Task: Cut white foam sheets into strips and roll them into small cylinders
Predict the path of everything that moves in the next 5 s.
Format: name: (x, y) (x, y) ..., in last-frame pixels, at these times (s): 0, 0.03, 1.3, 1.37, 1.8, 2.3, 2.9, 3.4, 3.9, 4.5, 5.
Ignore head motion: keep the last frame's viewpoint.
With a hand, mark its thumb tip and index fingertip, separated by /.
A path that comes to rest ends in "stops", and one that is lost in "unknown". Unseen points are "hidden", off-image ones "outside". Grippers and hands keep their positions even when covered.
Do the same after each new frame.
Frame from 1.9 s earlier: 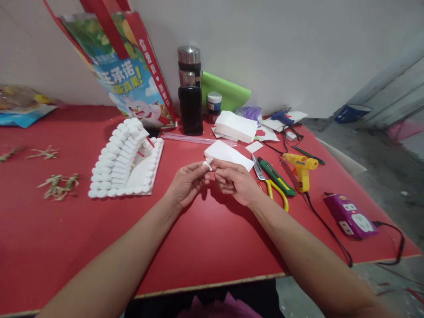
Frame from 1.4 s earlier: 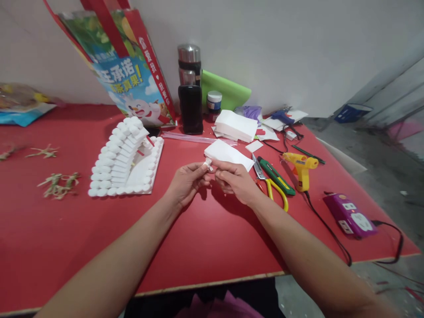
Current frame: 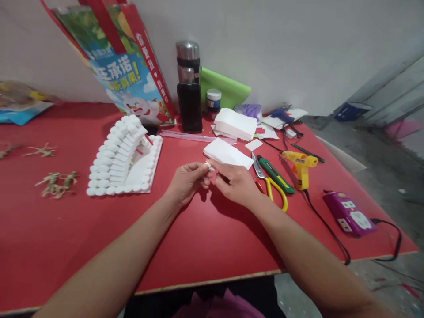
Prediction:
left hand: (213, 166)/(209, 173) (213, 166)/(209, 173) (213, 169)/(209, 176) (213, 169)/(209, 177) (215, 168)/(210, 177) (215, 170)/(213, 169) (214, 167)/(209, 168) (217, 171)/(217, 165) (215, 171)/(216, 165) stops
right hand: (218, 176)/(205, 162) (218, 176)/(205, 162) (213, 175)/(206, 169) (213, 175)/(207, 169) (214, 174)/(206, 169) (214, 170)/(207, 164) (216, 170)/(208, 160) (216, 161)/(214, 166) (214, 165)/(212, 168) stops

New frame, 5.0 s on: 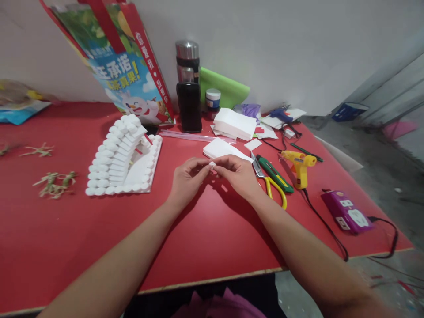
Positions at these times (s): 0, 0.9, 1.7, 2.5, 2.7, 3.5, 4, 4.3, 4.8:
left hand: (215, 167)/(213, 165) (212, 164)/(209, 163) (214, 166)/(208, 164) (208, 164)/(206, 163) (208, 164)/(205, 161) (216, 169)/(207, 166) (217, 172)/(213, 166) stops
right hand: (212, 166)/(213, 165) (213, 167)/(214, 164) (217, 166)/(210, 163) (218, 165)/(209, 162) (214, 169)/(206, 160) (217, 166)/(215, 166) (217, 168)/(218, 171) stops

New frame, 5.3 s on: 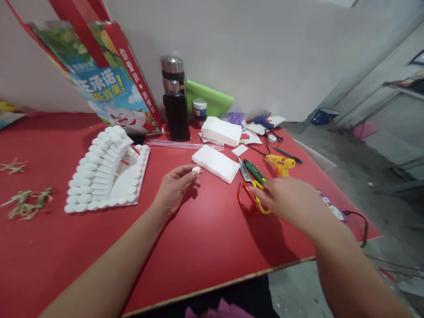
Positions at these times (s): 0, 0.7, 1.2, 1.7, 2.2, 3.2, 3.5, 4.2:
small white rolled cylinder: (196, 170) (194, 167) (192, 167) (194, 168) (194, 168) (194, 167) (195, 168) (206, 176)
yellow hot glue gun: (281, 164) (273, 160) (228, 174) (227, 174) (228, 174) (228, 175) (232, 172) (234, 171)
left hand: (202, 171)/(199, 170) (197, 170)/(193, 164) (195, 169)/(191, 165) (197, 171)/(193, 166) (197, 171)/(193, 167) (197, 171)/(193, 166) (198, 171)/(194, 167) (210, 179)/(205, 175)
right hand: (255, 188)/(272, 201) (260, 169)/(257, 169) (221, 180)/(221, 190) (218, 180)/(220, 189) (219, 179)/(221, 190) (219, 181)/(221, 190) (224, 178)/(222, 186) (225, 177)/(219, 179)

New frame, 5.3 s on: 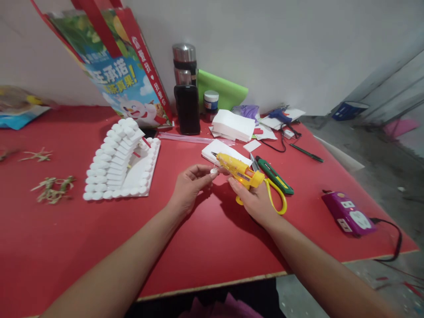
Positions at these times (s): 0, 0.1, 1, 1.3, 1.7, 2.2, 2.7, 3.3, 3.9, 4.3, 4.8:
small white rolled cylinder: (214, 171) (214, 171) (215, 172) (214, 171) (214, 171) (214, 170) (214, 171) (207, 168) stops
yellow hot glue gun: (241, 171) (241, 171) (248, 168) (247, 169) (241, 171) (248, 166) (240, 169) (245, 170) (238, 173) stops
left hand: (218, 173)/(212, 173) (219, 173)/(212, 173) (218, 174)/(213, 173) (216, 173)/(214, 173) (218, 175)/(211, 173) (215, 173)/(213, 172) (219, 175)/(217, 168) (207, 171)/(207, 167) stops
right hand: (228, 178)/(220, 169) (228, 179)/(220, 169) (235, 176)/(228, 170) (236, 174)/(228, 174) (230, 178)/(222, 174) (237, 173)/(231, 175) (230, 177)/(225, 178) (236, 177)/(234, 187) (230, 181)/(229, 192) stops

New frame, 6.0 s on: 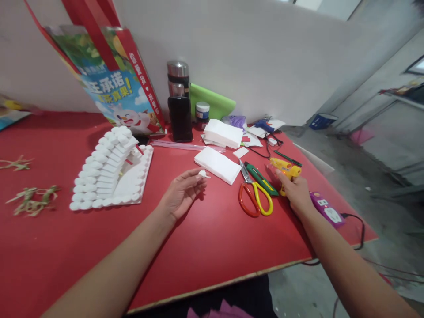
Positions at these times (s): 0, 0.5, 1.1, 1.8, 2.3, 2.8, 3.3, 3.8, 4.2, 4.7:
left hand: (202, 177)/(201, 171) (201, 177)/(201, 172) (203, 178)/(203, 178) stops
right hand: (276, 170)/(276, 174) (277, 183)/(285, 185) (209, 174)/(205, 173) (209, 178)/(206, 176) (210, 178)/(204, 177) (211, 178)/(205, 177) (211, 180)/(208, 178) stops

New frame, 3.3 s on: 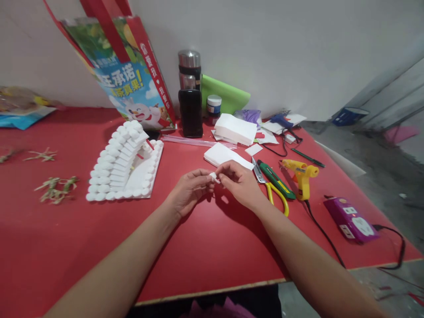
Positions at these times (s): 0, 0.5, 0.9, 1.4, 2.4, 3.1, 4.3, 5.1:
right hand: (220, 178)/(218, 176) (220, 179)/(218, 178) (221, 178)/(218, 176) (221, 177)/(218, 176) (220, 177)/(217, 175) (221, 177)/(218, 175) (225, 173)/(227, 168) (226, 174)/(226, 168)

